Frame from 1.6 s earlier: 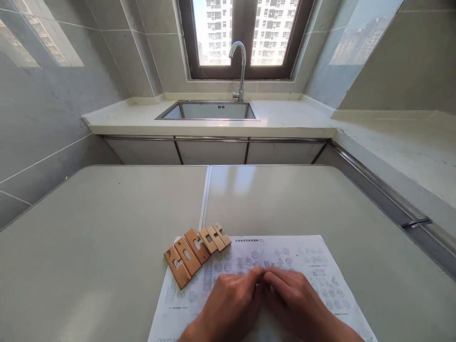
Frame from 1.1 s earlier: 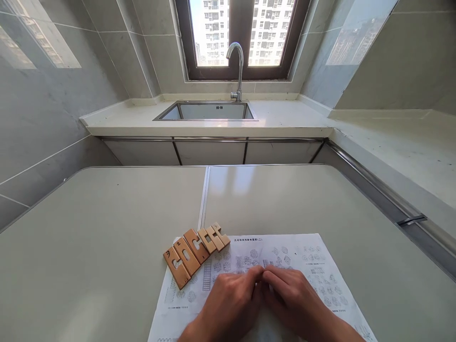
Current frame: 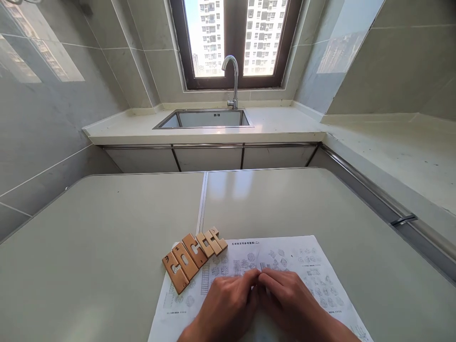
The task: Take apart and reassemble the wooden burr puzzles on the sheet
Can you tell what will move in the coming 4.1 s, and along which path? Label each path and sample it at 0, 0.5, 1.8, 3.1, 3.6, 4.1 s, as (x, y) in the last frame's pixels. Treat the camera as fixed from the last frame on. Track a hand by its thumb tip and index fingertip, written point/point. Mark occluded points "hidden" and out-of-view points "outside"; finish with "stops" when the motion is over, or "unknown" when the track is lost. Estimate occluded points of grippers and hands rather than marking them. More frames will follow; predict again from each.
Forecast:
dark wooden notched plank marked 3: (175, 273) (177, 278) (195, 325) (244, 283) (242, 285) (234, 281)
dark wooden plank with oval slot: (185, 261) (186, 266) (203, 308) (254, 274) (253, 274) (255, 269)
dark wooden plank with C-shaped notch: (195, 251) (195, 254) (214, 295) (265, 265) (263, 259) (263, 258)
left hand: (255, 287)/(265, 280) (199, 265)/(189, 247) (216, 312)/(205, 278) (247, 295)/(250, 257) (248, 295)/(250, 255) (233, 291)/(242, 269)
right hand: (264, 284)/(261, 298) (261, 286)/(253, 292) (260, 285)/(254, 292) (267, 268)/(262, 255) (264, 272)/(259, 258) (263, 284)/(257, 264)

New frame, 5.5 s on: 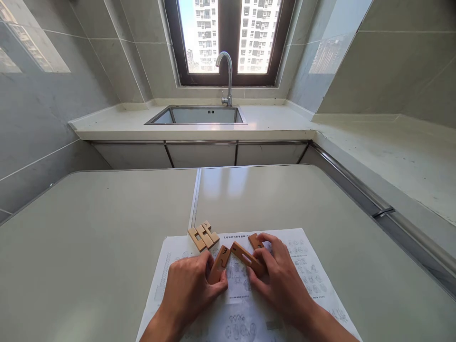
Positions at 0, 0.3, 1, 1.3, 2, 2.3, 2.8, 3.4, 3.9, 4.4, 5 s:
dark wooden notched plank marked 3: (219, 264) (218, 262) (242, 260) (242, 260) (240, 262) (240, 264) (242, 259) stops
dark wooden plank with oval slot: (247, 258) (247, 258) (252, 250) (249, 250) (244, 253) (243, 257) (243, 257) (247, 252) (246, 253) (246, 253) (239, 267)
left hand: (218, 270)/(209, 278) (218, 263)/(209, 279) (237, 267)/(235, 285) (238, 267)/(237, 286) (237, 265)/(233, 284) (237, 267)/(234, 285) (239, 268)/(239, 287) (238, 269)/(239, 285) (238, 269)/(237, 286) (239, 269)/(238, 287) (240, 268)/(241, 283)
right hand: (255, 266)/(254, 261) (258, 263)/(256, 266) (258, 261)/(257, 264) (260, 263)/(248, 247) (255, 270)/(243, 248) (255, 274)/(243, 252) (257, 271)/(245, 252) (260, 268)/(246, 250) (261, 269)/(246, 250) (261, 269)/(246, 251) (256, 276)/(245, 265)

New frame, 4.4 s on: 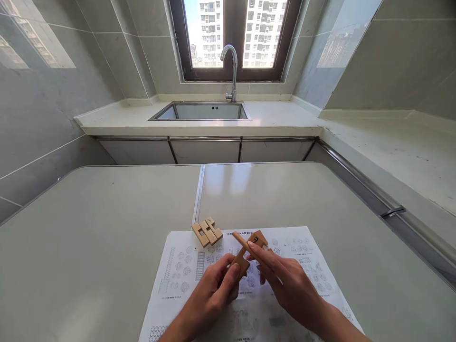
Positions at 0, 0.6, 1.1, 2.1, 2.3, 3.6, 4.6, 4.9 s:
dark wooden notched plank marked 3: (248, 254) (246, 252) (247, 252) (236, 244) (237, 247) (233, 244) (234, 245) (236, 246)
dark wooden plank with oval slot: (250, 249) (243, 263) (244, 263) (235, 252) stops
dark wooden plank with C-shaped notch: (264, 244) (264, 244) (264, 244) (261, 246) (262, 247) (267, 253) (260, 259) (258, 263)
left hand: (242, 264)/(241, 282) (244, 264)/(244, 279) (247, 264)/(250, 281) (238, 255)/(246, 265) (239, 258)/(249, 264) (239, 255)/(249, 264) (240, 257)/(245, 280) (241, 259)/(251, 271)
right hand: (265, 265)/(250, 247) (259, 272)/(249, 261) (261, 272)/(251, 261) (264, 250)/(260, 241) (264, 251)/(262, 240) (269, 242)/(272, 255) (270, 254)/(261, 251) (269, 256)/(261, 254)

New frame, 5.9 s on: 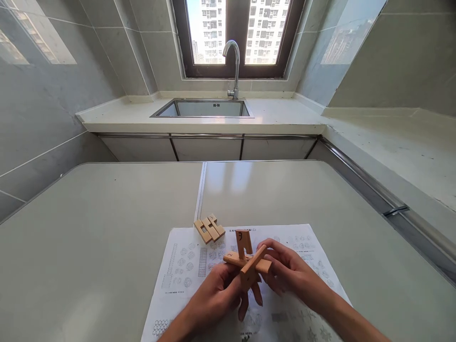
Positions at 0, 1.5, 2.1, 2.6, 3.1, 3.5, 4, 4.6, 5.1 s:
dark wooden notched plank marked 3: (245, 252) (260, 247) (273, 223) (293, 219) stops
dark wooden plank with oval slot: (247, 262) (260, 244) (273, 221) (293, 220) stops
dark wooden plank with C-shaped notch: (253, 266) (253, 243) (273, 221) (290, 220) stops
light wooden bar with wide notch: (203, 231) (203, 231) (203, 231) (203, 231) (203, 231) (203, 231) (203, 231) (207, 235) (231, 270)
light wooden notched bar: (211, 229) (211, 229) (211, 229) (211, 229) (211, 229) (211, 229) (211, 229) (215, 235) (241, 268)
light wooden notched bar with pen mark: (217, 225) (217, 225) (217, 225) (217, 225) (217, 225) (217, 225) (217, 225) (221, 231) (248, 265)
left hand: (254, 272)/(268, 287) (267, 286)/(269, 300) (269, 293)/(268, 298) (270, 295)/(269, 298) (270, 296)/(268, 298) (269, 294)/(268, 298) (221, 240)/(221, 233) (222, 240)/(225, 230) (244, 276)/(251, 247)
right hand: (263, 255)/(258, 260) (267, 246)/(257, 248) (275, 234)/(277, 236) (289, 224)/(291, 224) (279, 231)/(280, 234) (278, 235)/(283, 240) (275, 235)/(281, 243) (273, 236)/(280, 245) (259, 255)/(263, 263)

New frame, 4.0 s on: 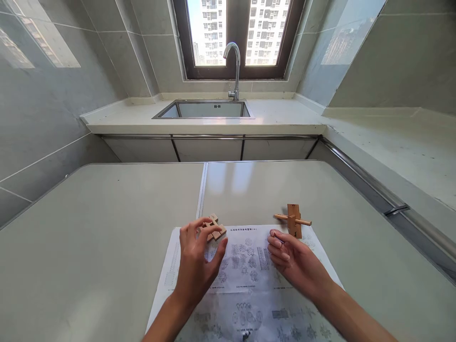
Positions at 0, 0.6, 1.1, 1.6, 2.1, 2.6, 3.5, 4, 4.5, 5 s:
light wooden bar with wide notch: (204, 231) (209, 233) (232, 267) (229, 255) (235, 251) (244, 260) (246, 263) stops
light wooden notched bar: (214, 231) (217, 233) (243, 265) (243, 261) stops
light wooden notched bar with pen mark: (219, 225) (222, 230) (249, 263) (247, 257) (250, 246) (245, 258) (246, 254) stops
left hand: (222, 238)/(222, 231) (223, 239)/(227, 229) (245, 274)/(252, 245) (240, 278)/(233, 239) (245, 268)/(237, 233) (255, 284)/(246, 243) (260, 289)/(250, 247) stops
right hand: (275, 233)/(281, 241) (274, 235)/(281, 243) (260, 252)/(264, 261) (247, 275)/(249, 265) (260, 261)/(252, 248) (259, 263)/(253, 254) (261, 261)/(255, 254) stops

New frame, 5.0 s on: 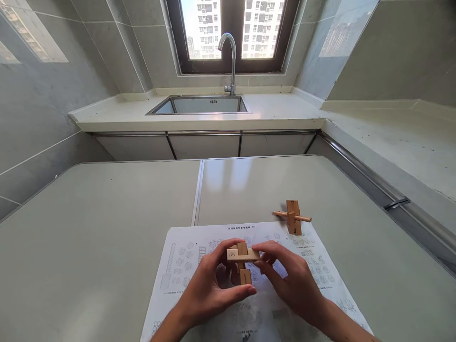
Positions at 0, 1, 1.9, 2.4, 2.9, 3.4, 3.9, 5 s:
light wooden bar with wide notch: (244, 264) (233, 251) (227, 245) (228, 245) (229, 245) (233, 249) (237, 255) (242, 263)
light wooden notched bar: (239, 263) (239, 263) (239, 263) (244, 259) (248, 254) (250, 254) (251, 258) (249, 262)
light wooden notched bar with pen mark: (243, 255) (232, 243) (227, 237) (226, 237) (227, 237) (231, 241) (236, 247) (240, 255)
left hand: (258, 289)/(248, 247) (245, 267)/(233, 234) (237, 253)/(228, 231) (238, 254)/(229, 230) (240, 256)/(228, 230) (246, 262)/(233, 233) (250, 272)/(237, 238) (251, 284)/(244, 243)
right hand: (259, 260)/(253, 253) (255, 262)/(249, 250) (249, 285)/(233, 261) (253, 272)/(245, 259) (255, 256)/(249, 249) (257, 256)/(244, 251) (258, 261)/(250, 254) (258, 264)/(251, 261)

